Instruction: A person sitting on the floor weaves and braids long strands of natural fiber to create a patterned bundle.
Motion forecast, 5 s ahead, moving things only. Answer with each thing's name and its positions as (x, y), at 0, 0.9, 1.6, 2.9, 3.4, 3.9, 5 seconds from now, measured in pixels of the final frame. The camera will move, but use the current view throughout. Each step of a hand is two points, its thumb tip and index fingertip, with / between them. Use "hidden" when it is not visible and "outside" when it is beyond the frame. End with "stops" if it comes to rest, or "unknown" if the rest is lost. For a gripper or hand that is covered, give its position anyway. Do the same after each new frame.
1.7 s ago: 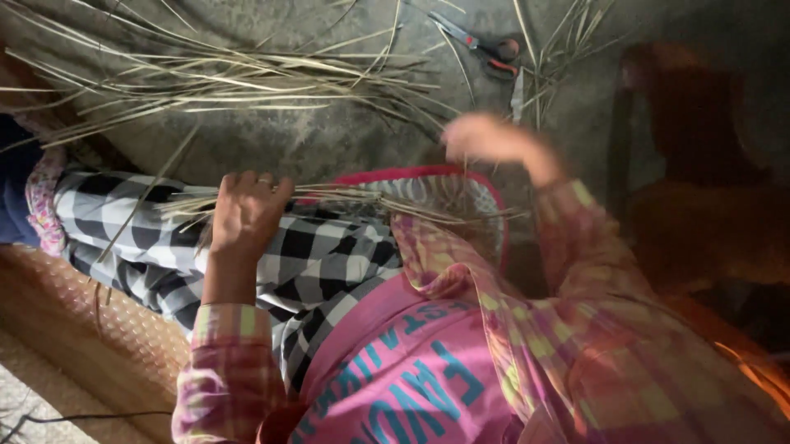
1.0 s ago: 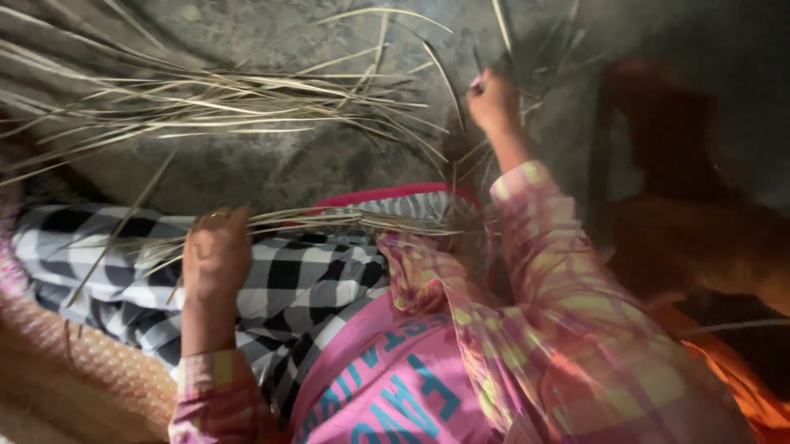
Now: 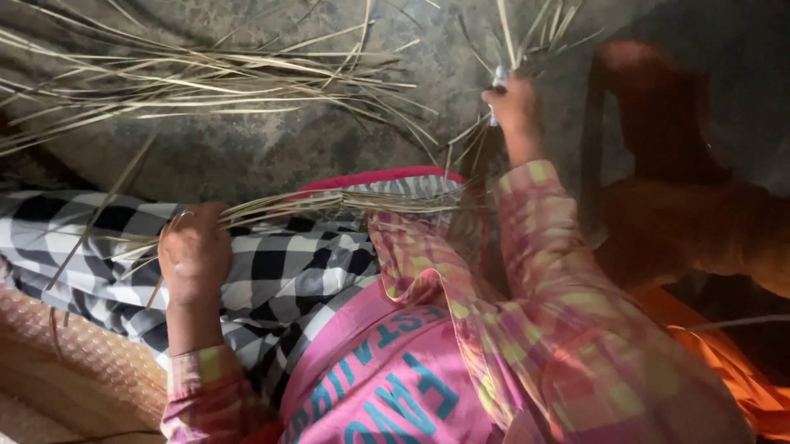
scissors with black and red handles: hidden (494, 131) hidden (520, 74) (485, 127) (507, 118) (507, 118)
small white glue tube: (496, 96) (471, 93) (424, 91) stops
small partly braided fiber bundle: (296, 203) (293, 196) (294, 201) (287, 197) (291, 198) (283, 218) (240, 219)
thin bunch of loose fiber strands: (210, 81) (210, 81) (210, 81) (210, 81) (210, 81) (210, 81) (247, 150)
left hand: (212, 225)/(220, 207) (209, 230)/(216, 206) (210, 234)/(215, 210) (206, 226)/(208, 205) (220, 231)/(224, 209) (237, 238)/(234, 222) (208, 235)/(203, 217)
right hand: (490, 94)/(503, 86) (477, 88)/(478, 84) (513, 80)/(535, 103) (517, 88)/(524, 80) (480, 133)/(489, 128) (416, 76)/(422, 35) (329, 154)/(328, 149)

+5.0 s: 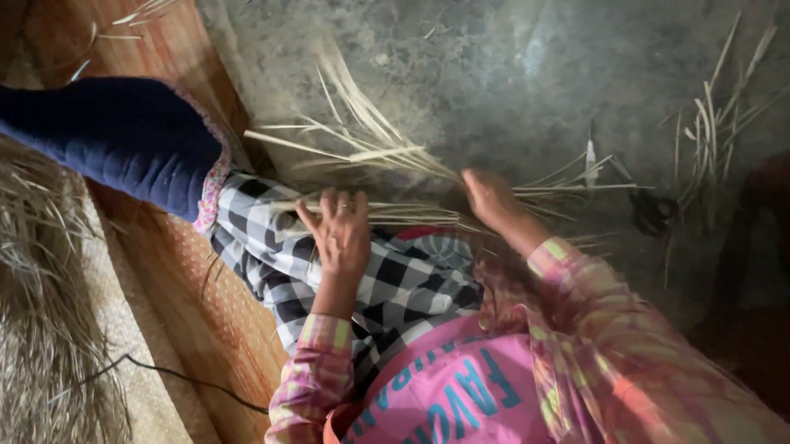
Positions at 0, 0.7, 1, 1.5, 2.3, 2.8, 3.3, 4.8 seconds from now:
small partly braided fiber bundle: (383, 213) (429, 217) (429, 217) hidden hidden hidden hidden hidden
thin bunch of loose fiber strands: (420, 160) (383, 185) stops
few short fiber scraps: hidden hidden hidden hidden hidden outside outside (642, 2)
left hand: (356, 217)/(362, 201) (373, 320)/(362, 278) (410, 357)/(404, 306) (470, 172)/(491, 94) (459, 167)/(492, 95) (453, 171)/(481, 93) stops
right hand: (464, 186)/(465, 182) (469, 146)/(472, 144) (572, 45)/(593, 22) (578, 36)/(617, 4) outside outside outside (648, 58)/(661, 61)

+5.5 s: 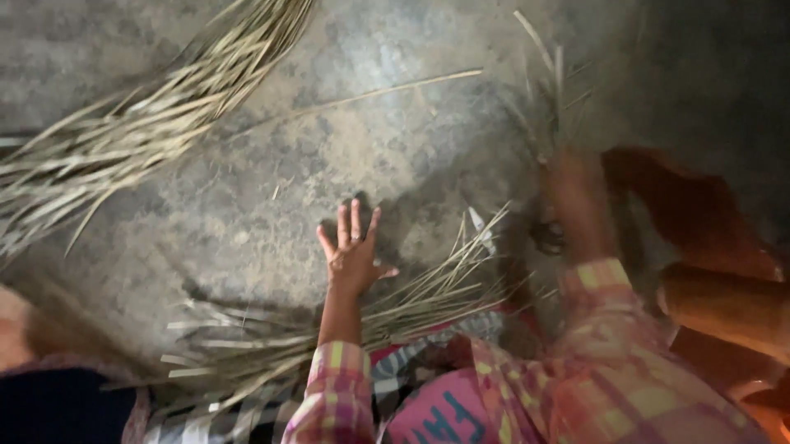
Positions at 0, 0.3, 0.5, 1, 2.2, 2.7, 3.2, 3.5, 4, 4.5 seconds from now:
thick sheaf of long fiber strands: (167, 123) (167, 123) (167, 123) (126, 144) (245, 185) (239, 196) stops
single straight fiber strand: (358, 96) (358, 96) (367, 118) (268, 109) hidden hidden hidden hidden hidden hidden
long folded fiber strand: hidden hidden hidden hidden hidden (259, 285) (263, 296) (274, 303) (282, 341) (291, 340)
left hand: (391, 271)/(375, 208) (399, 281)/(386, 215) (403, 283)/(389, 217) (407, 280)/(391, 218) (311, 318)/(271, 305) (285, 297)/(272, 284) (262, 300)/(260, 298) (261, 307)/(262, 309) (254, 297)/(264, 282) (219, 302)/(233, 288)
right hand: (536, 167)/(554, 159) (388, 125)/(381, 96) (362, 118)/(360, 116) (261, 108)/(255, 105) (305, 157)/(296, 150) (317, 286)/(318, 286) (310, 244)/(290, 249) (286, 296)/(302, 288) (313, 361)/(318, 359) (371, 365)/(371, 355)

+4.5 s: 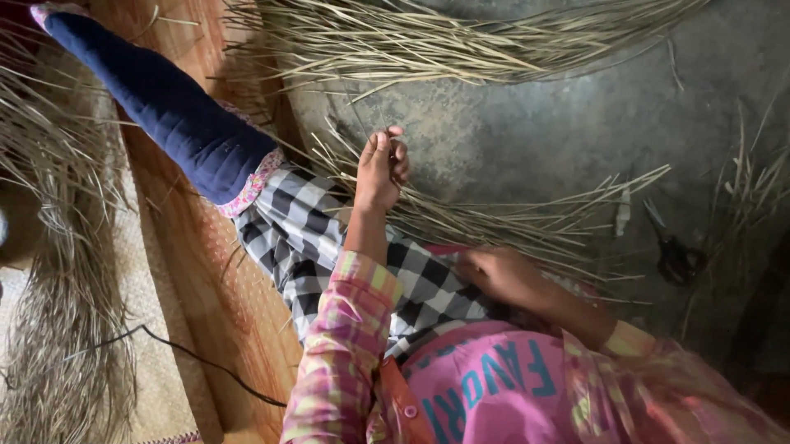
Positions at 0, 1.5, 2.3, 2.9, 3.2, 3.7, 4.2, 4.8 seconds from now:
long folded fiber strand: (413, 207) (438, 153) (481, 153) (468, 134) (461, 123) (474, 140) (489, 133) (478, 126)
left hand: (379, 132)/(395, 128) (413, 155)/(410, 140) (441, 190)/(442, 198) (446, 202)/(443, 206) (410, 147)/(414, 149) (426, 153)/(424, 150) (359, 135)/(362, 133) (352, 137)/(353, 132)
right hand: (463, 275)/(466, 268) (529, 190)/(527, 187) (535, 92)/(539, 78) (486, 82)/(488, 61) (494, 97)/(495, 100) (430, 155)/(434, 147) (482, 132)/(484, 125) (592, 111)/(596, 118)

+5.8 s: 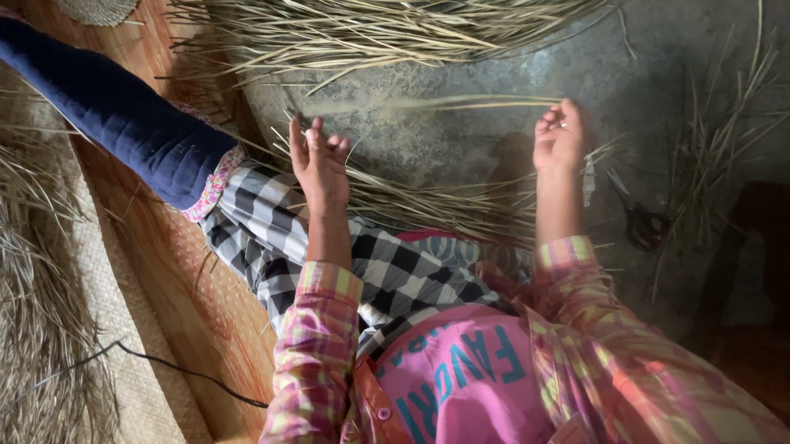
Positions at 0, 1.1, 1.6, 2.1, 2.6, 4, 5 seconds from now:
long folded fiber strand: (438, 104) (380, 117) (359, 129) (362, 141) (370, 140) (373, 141) (362, 138)
left hand: (305, 132)/(291, 119) (422, 182)/(410, 177) (389, 158)/(388, 166) (384, 156)/(379, 166) (390, 158)/(386, 167) (397, 164)/(392, 169) (390, 160)/(384, 164)
right hand: (569, 96)/(572, 104) (429, 200)/(432, 194) (422, 224)/(425, 221) (407, 174)/(407, 186) (400, 189)/(402, 190) (403, 185)/(402, 186) (404, 202)/(402, 195)

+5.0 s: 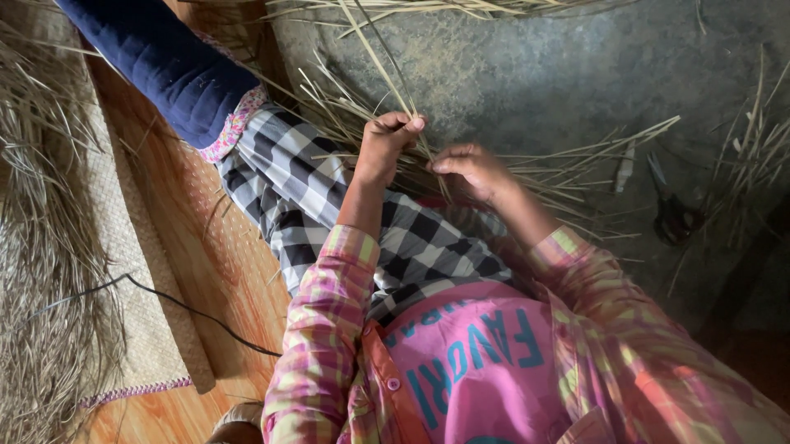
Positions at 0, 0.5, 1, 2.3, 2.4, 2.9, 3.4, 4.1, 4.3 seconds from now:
long folded fiber strand: (397, 94) (396, 94) (393, 95) (367, 93) (370, 101) (455, 138) (457, 89) (419, 114) (434, 119)
left hand: (425, 121)/(418, 126) (423, 120)/(416, 122) (419, 121)/(413, 126) (395, 103)/(390, 111) (385, 100)/(380, 108) (356, 90)/(354, 101) (445, 148)/(445, 135) (378, 96)/(376, 105) (360, 91)/(357, 97)
right hand: (433, 169)/(432, 162) (438, 171)/(437, 165) (439, 173)/(435, 167) (475, 172)/(477, 160) (495, 181)/(498, 172) (565, 192)/(567, 185) (496, 165)/(501, 156) (542, 161)/(543, 154) (567, 167)/(569, 159)

